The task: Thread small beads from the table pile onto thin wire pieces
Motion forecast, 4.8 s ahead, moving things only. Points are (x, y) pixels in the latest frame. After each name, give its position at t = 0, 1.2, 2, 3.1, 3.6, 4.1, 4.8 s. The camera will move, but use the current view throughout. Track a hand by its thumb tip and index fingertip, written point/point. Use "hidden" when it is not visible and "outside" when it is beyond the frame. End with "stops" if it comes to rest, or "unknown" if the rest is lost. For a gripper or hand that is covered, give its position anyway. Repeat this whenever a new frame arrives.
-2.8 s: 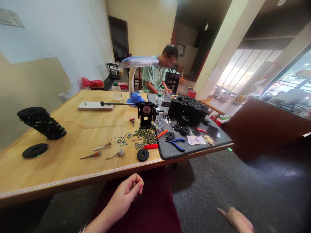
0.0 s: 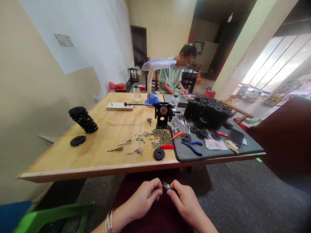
silver thread snips: (168, 186) (183, 146) (206, 144) (204, 146) stops
thin line with small beads: (162, 187) hidden hidden (154, 190) (149, 175) (144, 171) (128, 171)
right hand: (168, 189)/(172, 197) (184, 148)/(183, 144) (208, 147)/(205, 142) unknown

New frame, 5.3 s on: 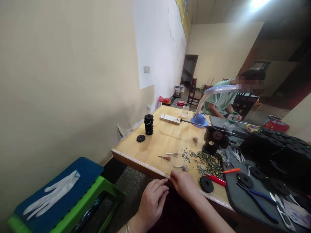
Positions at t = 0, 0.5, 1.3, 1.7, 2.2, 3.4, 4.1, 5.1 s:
thin line with small beads: (169, 182) (167, 179) (166, 176) (172, 180) (179, 182) (187, 192) (195, 218) (196, 217)
left hand: (164, 192)/(169, 191) (162, 189)/(167, 187) (159, 188)/(167, 175) (161, 188)/(167, 176) (162, 187)/(167, 176) (181, 194)/(184, 186) (193, 213)/(190, 220) (196, 212)/(192, 220)
right hand: (172, 178)/(172, 181) (168, 175)/(168, 178) (171, 176)/(169, 178) (179, 185)/(177, 187) (192, 187)/(190, 189) (191, 195)/(189, 198) (201, 226)/(198, 227) (201, 223)/(196, 223)

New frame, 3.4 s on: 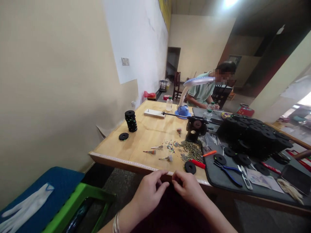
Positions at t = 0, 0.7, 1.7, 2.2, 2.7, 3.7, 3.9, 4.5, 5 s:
thin line with small beads: (171, 179) (178, 200) (179, 199) (180, 196) (180, 196) (182, 203) stops
left hand: (165, 182)/(168, 175) (176, 196)/(174, 203) (179, 195)/(176, 202) (179, 192)/(174, 198) (177, 194)/(175, 199) (180, 201)/(178, 201) (180, 202)/(182, 202) (182, 201)/(180, 208) (181, 198)/(179, 205)
right hand: (175, 181)/(174, 184) (184, 206)/(181, 206) (184, 203)/(179, 204) (185, 201)/(181, 200) (188, 199)/(182, 195) (189, 205)/(186, 208) (189, 203)/(187, 208) (190, 206)/(188, 208) (196, 202)/(195, 206)

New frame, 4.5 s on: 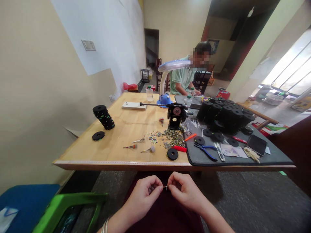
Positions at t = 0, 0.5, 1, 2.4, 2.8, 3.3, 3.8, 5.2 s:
thin line with small beads: (166, 187) (165, 186) (165, 187) (163, 186) (163, 187) (164, 186) (162, 186) (160, 185)
right hand: (172, 188)/(170, 191) (178, 184)/(177, 187) (170, 190)/(166, 185) (168, 189)/(165, 189) (169, 188)/(166, 189) (172, 186)/(170, 188) (166, 185)/(164, 189) (166, 184)/(163, 187)

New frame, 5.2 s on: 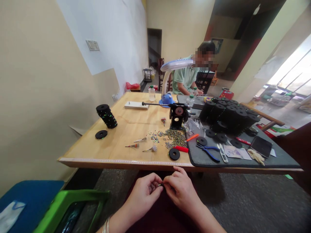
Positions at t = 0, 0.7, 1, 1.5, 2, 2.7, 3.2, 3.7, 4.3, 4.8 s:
black foam spool: (174, 154) (174, 154) (174, 154) (174, 154) (174, 154) (197, 155) (184, 167) (177, 173) (169, 168) (174, 178)
thin line with small beads: (161, 184) (163, 186) (163, 185) (162, 184) (152, 189) (163, 188) (168, 192) (175, 198) (171, 171) (173, 172)
left hand: (162, 188)/(163, 187) (161, 186)/(161, 189) (161, 185)/(162, 187) (160, 182)/(158, 187) (150, 187)/(150, 191) (154, 194)/(159, 194) (172, 180)/(175, 161) (176, 181)/(178, 161) (168, 164)/(166, 160) (168, 173)/(173, 174)
right hand: (168, 184)/(164, 187) (170, 185)/(167, 190) (168, 184)/(166, 187) (174, 178)/(171, 173) (174, 157)/(178, 154) (200, 157)/(196, 152) (187, 161)/(180, 160) (180, 166)/(174, 174) (177, 170)/(174, 172) (180, 175)/(175, 176)

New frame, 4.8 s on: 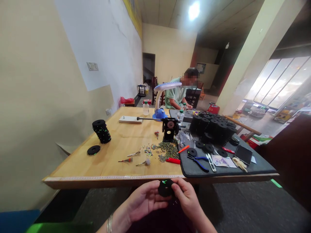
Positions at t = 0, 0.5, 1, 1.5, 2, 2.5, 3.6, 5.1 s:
black foam spool: (166, 188) (169, 195) (160, 175) (165, 188) (162, 177) (161, 183) (162, 198) (163, 194)
thin line with small beads: (165, 183) (169, 185) (166, 196) (169, 184) (164, 185) hidden (169, 193) hidden
left hand: (161, 184)/(166, 185) (167, 210)/(170, 182) (161, 180)/(157, 167) (166, 201)/(167, 183) (160, 179)/(159, 171) (164, 184)/(161, 178) (160, 190)/(163, 191) (163, 183)/(161, 189)
right hand: (171, 185)/(167, 187) (173, 183)/(169, 190) (167, 185)/(167, 193) (171, 177)/(172, 183) (164, 187)/(166, 193) (168, 192)/(167, 196) (167, 199)/(165, 197) (164, 196)/(164, 196)

